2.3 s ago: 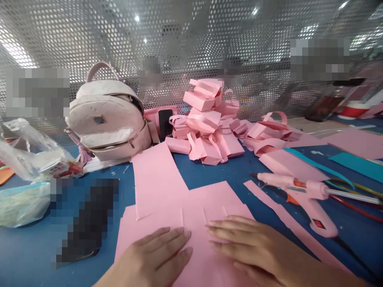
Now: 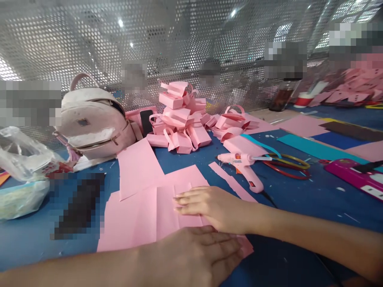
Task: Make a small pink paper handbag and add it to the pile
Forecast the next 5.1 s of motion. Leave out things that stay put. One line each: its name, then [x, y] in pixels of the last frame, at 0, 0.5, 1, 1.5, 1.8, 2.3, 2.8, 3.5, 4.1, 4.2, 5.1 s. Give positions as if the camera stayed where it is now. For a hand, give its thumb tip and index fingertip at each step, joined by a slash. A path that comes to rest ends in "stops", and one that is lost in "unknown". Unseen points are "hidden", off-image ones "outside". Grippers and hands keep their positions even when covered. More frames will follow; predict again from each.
creased pink paper sheet: [170, 217] [170, 218] [166, 223] [170, 210] [160, 209] [172, 241] [173, 239] [174, 241] [178, 227] [178, 219] [176, 233]
left hand: [227, 275]/[249, 252] [162, 273]/[178, 251] [129, 278]/[143, 250] [133, 234]/[152, 216] [100, 237]/[133, 220] [138, 200]/[140, 214] [147, 208]/[134, 223] [148, 211]/[132, 225] [148, 213]/[127, 223] [144, 214]/[126, 222] [148, 175]/[150, 172]
right hand: [196, 213]/[174, 214] [192, 216]/[173, 214] [190, 222]/[169, 212] [189, 205]/[183, 171] [183, 185]/[176, 171] [183, 216]/[189, 211] [158, 204]/[157, 196] [160, 206]/[156, 197] [149, 182]/[159, 180] [153, 174]/[164, 172] [161, 178]/[162, 177]

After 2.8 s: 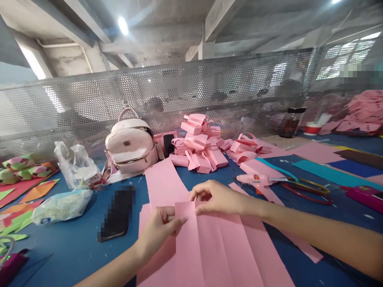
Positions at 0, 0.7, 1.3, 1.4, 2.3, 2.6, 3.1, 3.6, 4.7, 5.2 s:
creased pink paper sheet: [212, 243] [213, 245] [216, 233] [214, 226] [209, 245] [214, 243] [196, 239] [212, 233] [211, 214] [199, 211]
left hand: [191, 213]/[176, 229] [192, 215]/[175, 230] [191, 218]/[170, 229] [186, 219]/[167, 228] [178, 190]/[178, 188] [186, 189]/[181, 184] [180, 186]/[178, 196] [195, 190]/[187, 199] [196, 185]/[188, 197] [166, 199]/[164, 215]
right hand: [194, 214]/[191, 207] [196, 215]/[190, 208] [187, 194]/[193, 193] [190, 187]/[196, 186] [194, 192]/[194, 191] [178, 190]/[179, 191] [171, 181]/[171, 176] [187, 173]/[185, 174] [194, 170]/[194, 174] [199, 169]/[201, 172]

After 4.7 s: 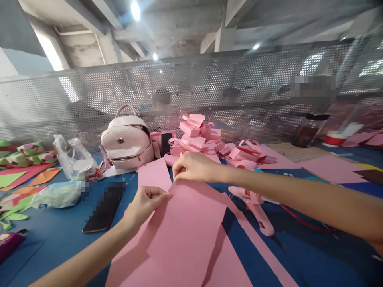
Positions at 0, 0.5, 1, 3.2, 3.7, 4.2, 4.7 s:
creased pink paper sheet: [184, 227] [174, 221] [170, 241] [170, 239] [166, 242] [167, 230] [174, 228]
left hand: [175, 194]/[167, 205] [144, 204]/[141, 218] [145, 208]/[140, 218] [151, 276]/[164, 262] [151, 269]/[162, 252] [153, 232]/[161, 232] [140, 233]/[161, 218]
right hand: [177, 178]/[176, 181] [183, 177]/[184, 180] [162, 205]/[162, 207] [198, 219]/[190, 197] [184, 285]/[171, 246] [186, 246]/[174, 236] [204, 207]/[190, 211]

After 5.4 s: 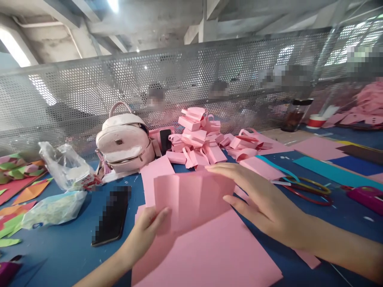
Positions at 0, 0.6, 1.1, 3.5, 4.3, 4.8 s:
creased pink paper sheet: [193, 201] [180, 230] [187, 214] [198, 232] [203, 286] [192, 269]
left hand: [169, 206]/[161, 229] [160, 229]/[165, 200] [184, 242]/[190, 220] [161, 282]/[173, 263] [162, 210]/[171, 223] [183, 221]/[170, 237]
right hand: [226, 193]/[209, 172] [210, 274]/[186, 229] [204, 241]/[186, 224] outside/[247, 245] [174, 219]/[175, 211] [175, 209]/[176, 205]

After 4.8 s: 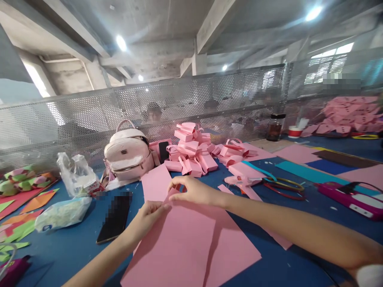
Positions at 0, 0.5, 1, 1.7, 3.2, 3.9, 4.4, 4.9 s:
creased pink paper sheet: [183, 243] [183, 238] [187, 234] [187, 225] [186, 216] [186, 213] [177, 221] [177, 214]
left hand: [175, 204]/[166, 223] [163, 222]/[147, 244] [157, 229]/[143, 253] [154, 225]/[155, 203] [195, 249]/[201, 202] [165, 216]/[186, 195] [163, 186]/[174, 172] [157, 181]/[155, 161]
right hand: [170, 199]/[171, 196] [179, 185]/[181, 187] [190, 177]/[193, 180] [210, 214]/[201, 202] [204, 223]/[195, 189] [199, 202]/[194, 190] [198, 208]/[194, 204] [199, 197]/[196, 197]

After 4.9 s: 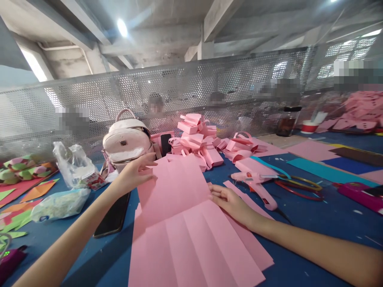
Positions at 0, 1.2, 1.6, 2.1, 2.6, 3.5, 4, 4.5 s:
creased pink paper sheet: [180, 212] [182, 207] [182, 206] [180, 207] [181, 197] [179, 185] [181, 201] [186, 211]
left hand: [158, 175]/[156, 153] [165, 201]/[161, 210] [163, 198]/[159, 208] [163, 196]/[160, 205] [163, 201]/[165, 206] [167, 203]/[170, 202] [173, 217]/[174, 213] [181, 242]/[185, 235]
right hand: [205, 194]/[200, 194] [207, 192]/[201, 192] [209, 189]/[201, 189] [210, 202]/[203, 176] [207, 193]/[212, 205] [207, 194]/[203, 184] [206, 220]/[190, 219] [207, 222]/[209, 231]

